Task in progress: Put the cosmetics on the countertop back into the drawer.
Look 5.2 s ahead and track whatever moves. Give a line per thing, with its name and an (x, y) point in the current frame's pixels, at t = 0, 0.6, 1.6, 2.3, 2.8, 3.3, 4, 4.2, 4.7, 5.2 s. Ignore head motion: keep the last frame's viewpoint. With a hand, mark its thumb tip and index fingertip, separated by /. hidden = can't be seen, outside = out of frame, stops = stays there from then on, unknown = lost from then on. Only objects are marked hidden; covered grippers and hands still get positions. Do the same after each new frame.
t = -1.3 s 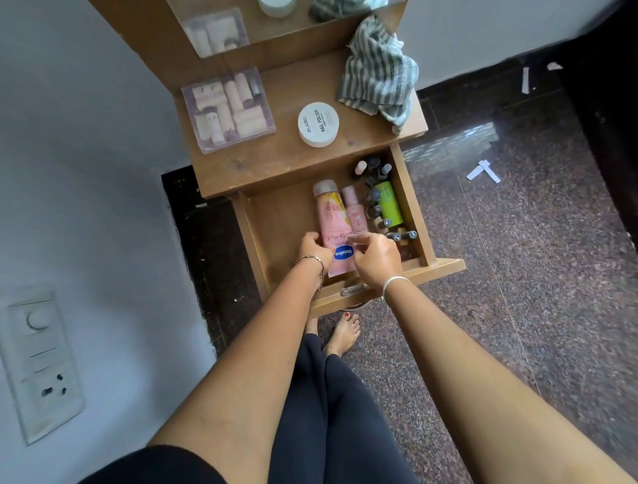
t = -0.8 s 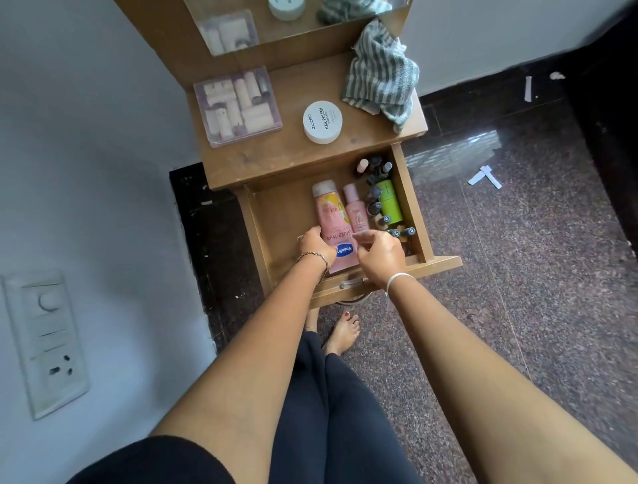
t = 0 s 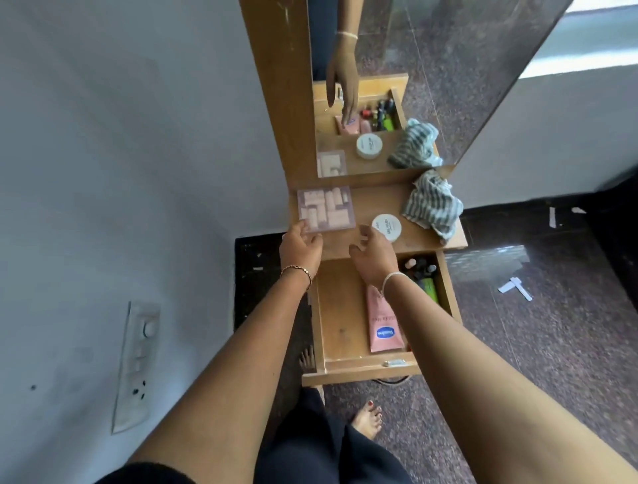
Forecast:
clear plastic box of cosmetics: (326, 209) (325, 207) (362, 294) (346, 293) (344, 292) (344, 294) (349, 295) stops
round white jar: (387, 228) (387, 228) (387, 228) (387, 228) (387, 228) (387, 228) (387, 228) (385, 227) (385, 227) (378, 290)
left hand: (317, 235)/(307, 222) (309, 223)/(300, 211) (340, 313)/(329, 298) (352, 316)/(341, 296) (352, 321)/(356, 300) (356, 327)/(348, 307) (353, 274)/(353, 258) (349, 267)/(349, 250) (344, 263)/(347, 249) (347, 295)/(345, 288)
right hand: (353, 246)/(361, 227) (344, 222)/(354, 214) (392, 301)/(396, 292) (367, 306)/(369, 294) (368, 304)/(369, 296) (361, 309)/(360, 294) (377, 245)/(403, 224) (374, 239)/(399, 211) (376, 236)/(397, 214) (367, 303)/(386, 277)

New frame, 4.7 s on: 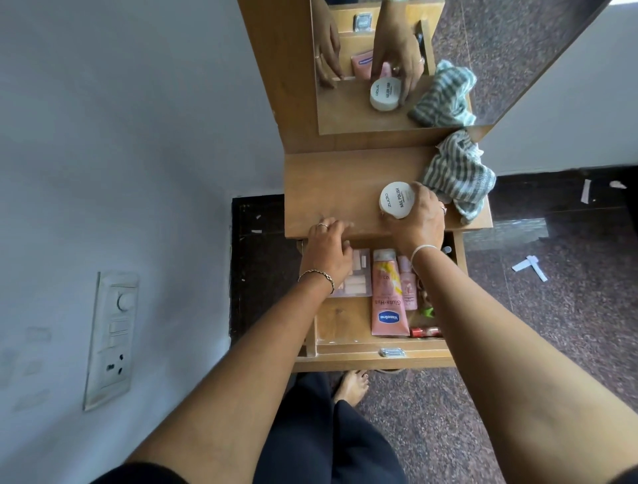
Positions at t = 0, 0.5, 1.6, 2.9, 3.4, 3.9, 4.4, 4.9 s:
round white jar: (397, 200) (381, 276) (345, 311) (340, 324) (340, 324) (340, 324) hidden hidden
wooden drawer: (384, 302) (384, 302) (384, 302) (387, 316) (386, 296) (388, 264) (381, 245) (372, 241)
left hand: (344, 241)/(349, 224) (345, 279)/(343, 270) (348, 315)/(335, 305) (342, 399)/(344, 374) (342, 364)/(347, 348) (348, 292)/(355, 284) (338, 252)/(344, 241) (325, 236)/(333, 229)
right hand: (385, 211)/(412, 184) (367, 290)/(392, 261) (360, 317)/(357, 306) (398, 370)/(404, 361) (392, 345)/(395, 335) (391, 291)/(392, 278) (385, 249)/(400, 239) (383, 246)/(391, 234)

